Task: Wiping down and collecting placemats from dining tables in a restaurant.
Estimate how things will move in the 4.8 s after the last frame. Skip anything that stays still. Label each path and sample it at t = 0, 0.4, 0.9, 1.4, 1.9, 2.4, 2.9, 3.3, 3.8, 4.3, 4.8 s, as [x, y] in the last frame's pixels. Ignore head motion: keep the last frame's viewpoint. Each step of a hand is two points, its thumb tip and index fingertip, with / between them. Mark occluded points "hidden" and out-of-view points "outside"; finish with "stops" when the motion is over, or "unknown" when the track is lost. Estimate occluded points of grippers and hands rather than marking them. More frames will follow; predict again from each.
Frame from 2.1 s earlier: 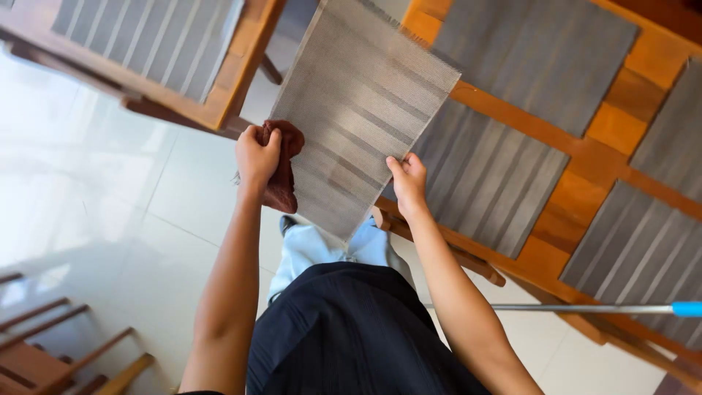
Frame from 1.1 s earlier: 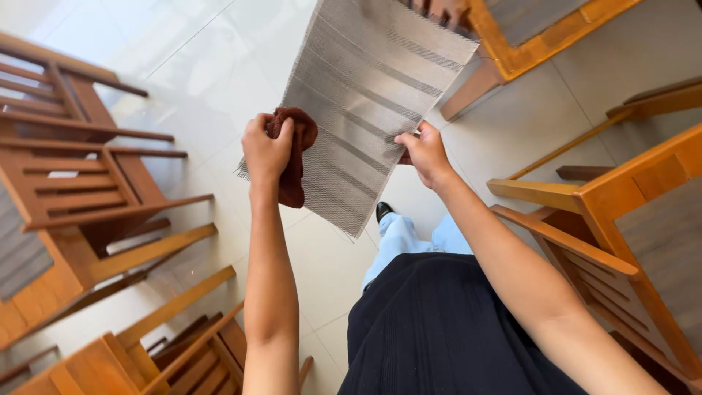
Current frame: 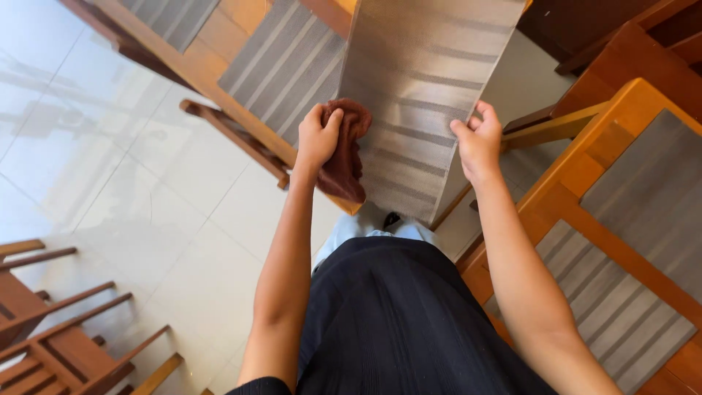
brown cloth: [344, 151] [376, 318] outside [416, 392] [408, 362] [404, 381] [389, 379] [371, 380] [359, 357] [337, 333] [327, 348]
frayed gray striped placemat: [417, 93] [388, 259] [387, 386] [384, 355] [368, 331] [368, 339] stops
left hand: [341, 108]/[332, 113] [350, 305]/[349, 302] outside outside/[390, 391] [387, 371]/[378, 373] [383, 387]/[375, 388] [375, 387]/[371, 379] [380, 369]/[369, 370] [354, 360]/[346, 364] [352, 363]/[342, 368] [352, 362]/[346, 363]
right hand: [454, 121]/[468, 100] [430, 254]/[431, 240] [422, 374]/[417, 372] [411, 337]/[405, 338] [393, 309]/[378, 299] [398, 314]/[383, 297] [391, 390]/[374, 385] [369, 377]/[358, 372] [360, 357]/[348, 362] [323, 335]/[318, 340] [324, 348]/[317, 354]

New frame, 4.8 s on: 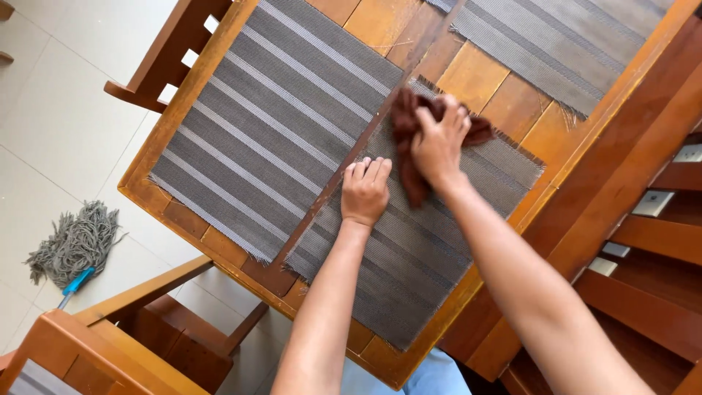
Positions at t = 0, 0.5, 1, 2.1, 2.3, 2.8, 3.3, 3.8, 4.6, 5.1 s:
brown cloth: [420, 134] [410, 121] [447, 162] [494, 165] [439, 223] [430, 231] [415, 234] [377, 229] [355, 235] [305, 239]
frayed gray striped placemat: [411, 214] [411, 214] [411, 214] [411, 214] [411, 214] [411, 214] [411, 214] [388, 211] [389, 229] [389, 228]
left hand: [382, 172]/[386, 159] [385, 172]/[387, 161] [384, 173]/[388, 162] [403, 244]/[407, 232] [403, 242]/[407, 230] [401, 242]/[395, 225] [445, 269]/[440, 248] [401, 237]/[392, 226] [391, 259]/[382, 237] [312, 250]/[303, 238]
right hand: [423, 129]/[419, 111] [409, 141]/[404, 130] [443, 168]/[448, 161] [480, 180]/[499, 173] [438, 243]/[449, 235] [427, 254]/[456, 229] [458, 242]/[458, 224] [454, 240]/[467, 210] [410, 236]/[405, 216] [396, 239]/[410, 210]

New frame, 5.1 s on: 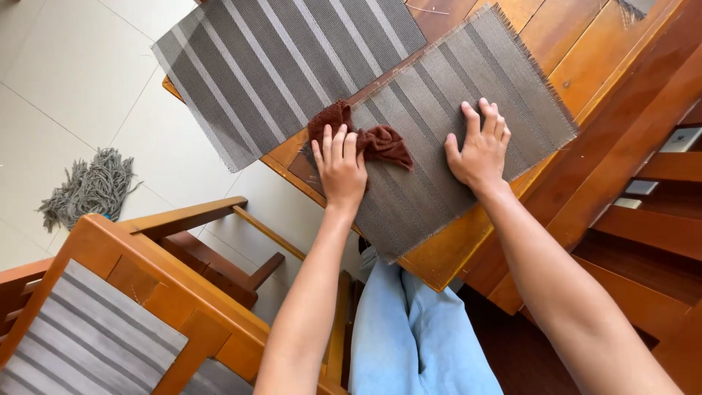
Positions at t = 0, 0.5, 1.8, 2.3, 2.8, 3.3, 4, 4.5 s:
brown cloth: [356, 137] [327, 144] [394, 211] [405, 209] [421, 197] [439, 183] [386, 164] [378, 160]
frayed gray striped placemat: [437, 134] [437, 134] [437, 134] [437, 134] [437, 134] [469, 134] [463, 126] [462, 127]
left hand: [362, 150]/[355, 135] [336, 157]/[325, 144] [412, 225]/[403, 220] [417, 221]/[405, 215] [417, 199]/[391, 170] [442, 180]/[421, 170] [385, 145]/[357, 138] [379, 139]/[361, 144]
right hand: [448, 137]/[466, 104] [426, 140]/[443, 111] [428, 147]/[445, 121] [430, 151]/[443, 125] [444, 191]/[461, 160] [515, 182]/[538, 145] [467, 211]/[492, 200] [450, 225]/[487, 229]

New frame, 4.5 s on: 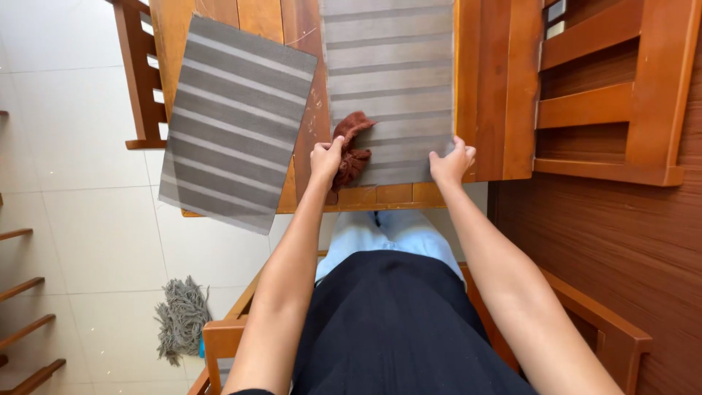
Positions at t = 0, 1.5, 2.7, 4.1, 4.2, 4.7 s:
brown cloth: [351, 150] [199, 145] [214, 117] [358, 130] [356, 130] [355, 119]
frayed gray striped placemat: [389, 82] [388, 76] [388, 76] [390, 69] stops
dark gray striped placemat: [238, 123] [232, 122] [238, 83] [250, 76] stops
left hand: [341, 138]/[333, 148] [190, 132]/[165, 114] [203, 106]/[180, 89] [352, 118]/[326, 112] [351, 116]/[326, 113] [348, 105]/[325, 104]
right hand: [431, 153]/[457, 137] [269, 146]/[287, 130] [273, 121]/[281, 92] [423, 105]/[454, 91] [434, 102]/[457, 93] [434, 107]/[457, 96]

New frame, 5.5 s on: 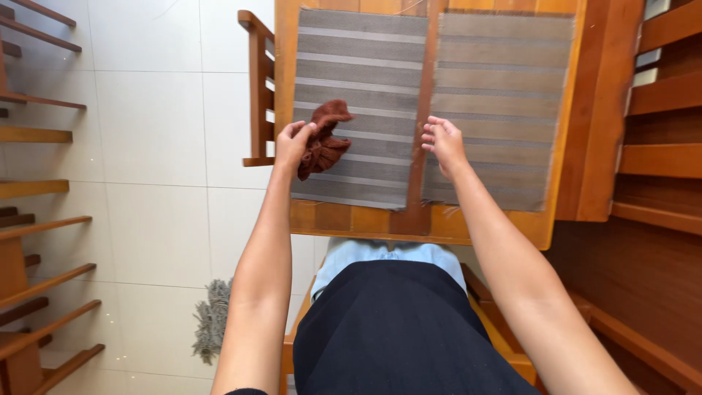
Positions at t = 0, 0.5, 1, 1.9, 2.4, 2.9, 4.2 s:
brown cloth: [325, 138] [305, 142] [308, 145] [161, 155] outside outside outside
left hand: [313, 126]/[305, 122] [297, 128]/[281, 126] [301, 134]/[290, 133] [150, 180]/[143, 142] outside outside outside
right hand: [432, 125]/[426, 118] [407, 130]/[418, 120] [404, 130]/[416, 117] [172, 134]/[168, 117] outside outside outside

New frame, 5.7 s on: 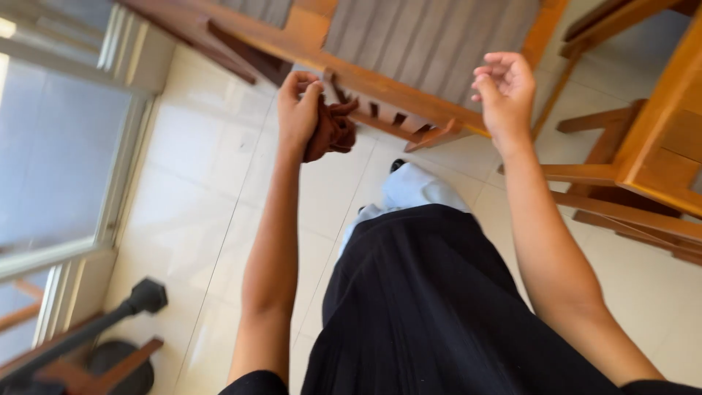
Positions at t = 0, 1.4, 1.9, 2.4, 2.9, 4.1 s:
brown cloth: [331, 127] [332, 29] [333, 56] [343, 44] outside outside
gray striped placemat: [433, 42] [433, 42] [419, 51] [421, 46] outside outside
left hand: [316, 83]/[316, 83] outside [342, 15]/[331, 16] [350, 5]/[343, 8] outside outside
right hand: [480, 73]/[488, 58] [492, 30]/[510, 17] [500, 50]/[520, 46] [483, 45]/[494, 45] outside outside

